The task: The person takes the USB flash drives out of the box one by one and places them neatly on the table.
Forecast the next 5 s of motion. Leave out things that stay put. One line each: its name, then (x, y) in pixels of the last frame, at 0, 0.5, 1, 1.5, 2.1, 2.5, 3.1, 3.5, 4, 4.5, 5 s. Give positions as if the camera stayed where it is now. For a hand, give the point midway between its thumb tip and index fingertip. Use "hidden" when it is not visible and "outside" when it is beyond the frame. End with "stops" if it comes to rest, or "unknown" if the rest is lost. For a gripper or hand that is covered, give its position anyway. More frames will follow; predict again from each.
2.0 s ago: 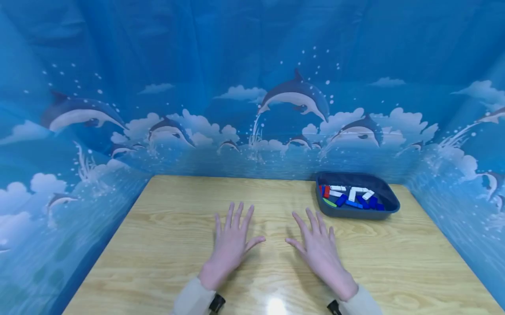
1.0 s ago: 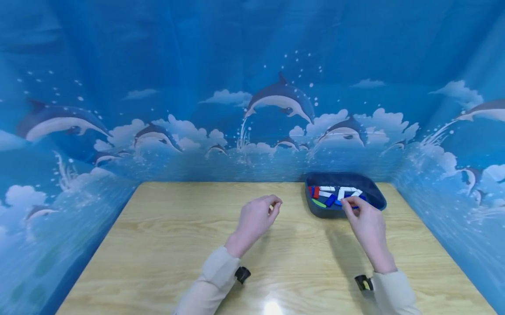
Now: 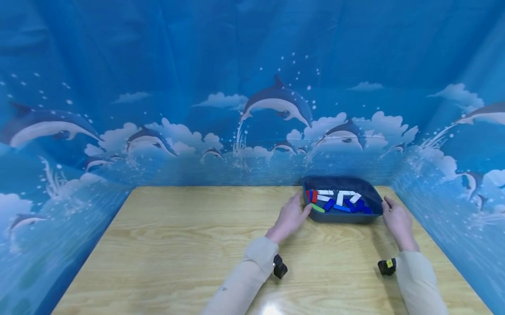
dark gray plastic box: (344, 199) (343, 199) (341, 199) (337, 200) (328, 201) (321, 201) (315, 202) (309, 202) (303, 203) (294, 204) (288, 204)
dark blue USB drive: (329, 205) (328, 205) (326, 204) (321, 207) (314, 207) (307, 208) (302, 208) (296, 208) (290, 209) (282, 210) (276, 211)
green USB drive: (318, 208) (317, 208) (315, 208) (310, 209) (302, 211) (296, 210) (290, 211) (284, 212) (278, 213) (269, 214) (263, 214)
light blue USB drive: (342, 208) (341, 208) (339, 209) (335, 210) (327, 212) (320, 211) (314, 212) (309, 213) (303, 214) (295, 214) (289, 215)
left hand: (306, 197) (308, 197) (306, 198) (300, 199) (292, 199) (285, 200) (279, 200) (273, 201) (267, 202) (258, 202) (251, 203)
right hand: (385, 199) (384, 202) (382, 203) (377, 205) (368, 206) (362, 205) (355, 205) (350, 205) (344, 206) (334, 206) (327, 206)

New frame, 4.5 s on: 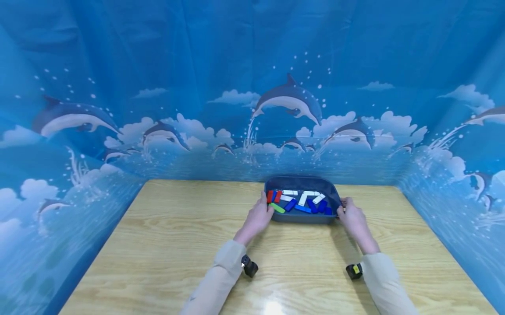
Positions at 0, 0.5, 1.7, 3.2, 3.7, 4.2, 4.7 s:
dark gray plastic box: (302, 199) (296, 199) (281, 199) (277, 199) (275, 204) (275, 208) (275, 212)
dark blue USB drive: (290, 205) (284, 206) (270, 206) (266, 205) (264, 210) (264, 215) (264, 218)
green USB drive: (278, 208) (272, 208) (256, 208) (253, 209) (251, 214) (250, 218) (249, 222)
light blue USB drive: (303, 208) (297, 209) (282, 209) (279, 208) (277, 214) (277, 218) (277, 222)
left hand: (266, 197) (260, 198) (243, 198) (240, 195) (237, 200) (236, 205) (235, 209)
right hand: (341, 203) (334, 203) (317, 203) (314, 198) (313, 204) (314, 209) (315, 213)

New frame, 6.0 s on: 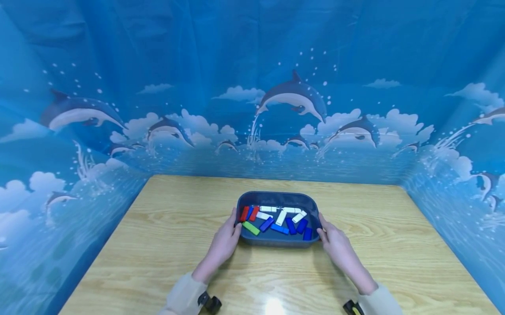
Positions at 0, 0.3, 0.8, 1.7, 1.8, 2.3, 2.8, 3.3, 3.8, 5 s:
dark blue USB drive: (267, 224) (267, 225) (267, 225) (267, 225) (267, 225) (267, 225) (267, 225) (269, 223) (268, 223) (253, 213)
left hand: (236, 216) (236, 217) (236, 217) (236, 217) (236, 217) (250, 201) (270, 219) (266, 223) (267, 222) (254, 211)
right hand: (319, 223) (319, 224) (311, 222) (293, 239) stops

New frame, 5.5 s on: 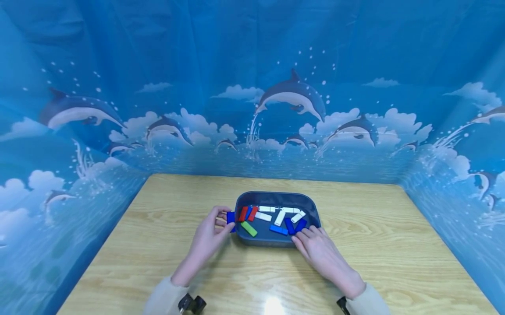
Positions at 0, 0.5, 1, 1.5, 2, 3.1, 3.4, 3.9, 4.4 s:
dark blue USB drive: (231, 220) (222, 249) (220, 261) (217, 265) stops
green USB drive: (249, 228) (249, 228) (249, 228) (249, 228) (249, 228) (249, 228) (249, 228) (249, 228) (260, 225)
left hand: (231, 218) (222, 244) (222, 259) (220, 261) (221, 245) (254, 221) (251, 225) (249, 225) (259, 226)

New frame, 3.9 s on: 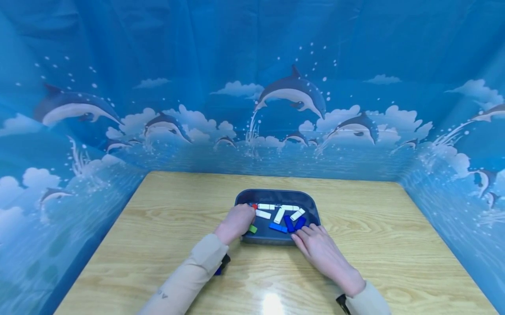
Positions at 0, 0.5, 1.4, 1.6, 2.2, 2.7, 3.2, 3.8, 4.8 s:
green USB drive: (252, 229) (260, 224) (260, 220) (255, 222) (235, 233) (231, 250) (230, 258) (227, 265) (228, 264)
left hand: (248, 223) (258, 224) (259, 218) (255, 220) (234, 229) (231, 245) (231, 254) (228, 258) (247, 219)

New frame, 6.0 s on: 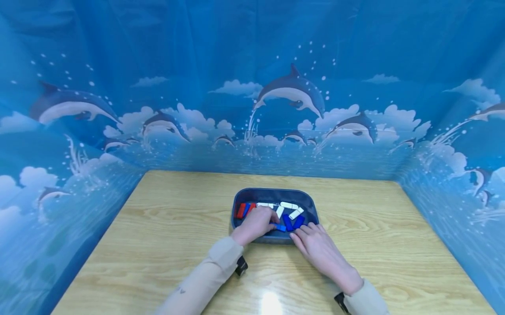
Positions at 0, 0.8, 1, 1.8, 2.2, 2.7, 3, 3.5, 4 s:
light blue USB drive: (280, 227) (279, 226) (279, 223) (278, 220) (275, 216) (268, 223) (258, 228) (242, 240) (236, 252)
left hand: (278, 224) (278, 225) (279, 224) (277, 220) (274, 216) (266, 222) (256, 227) (241, 240) (237, 249)

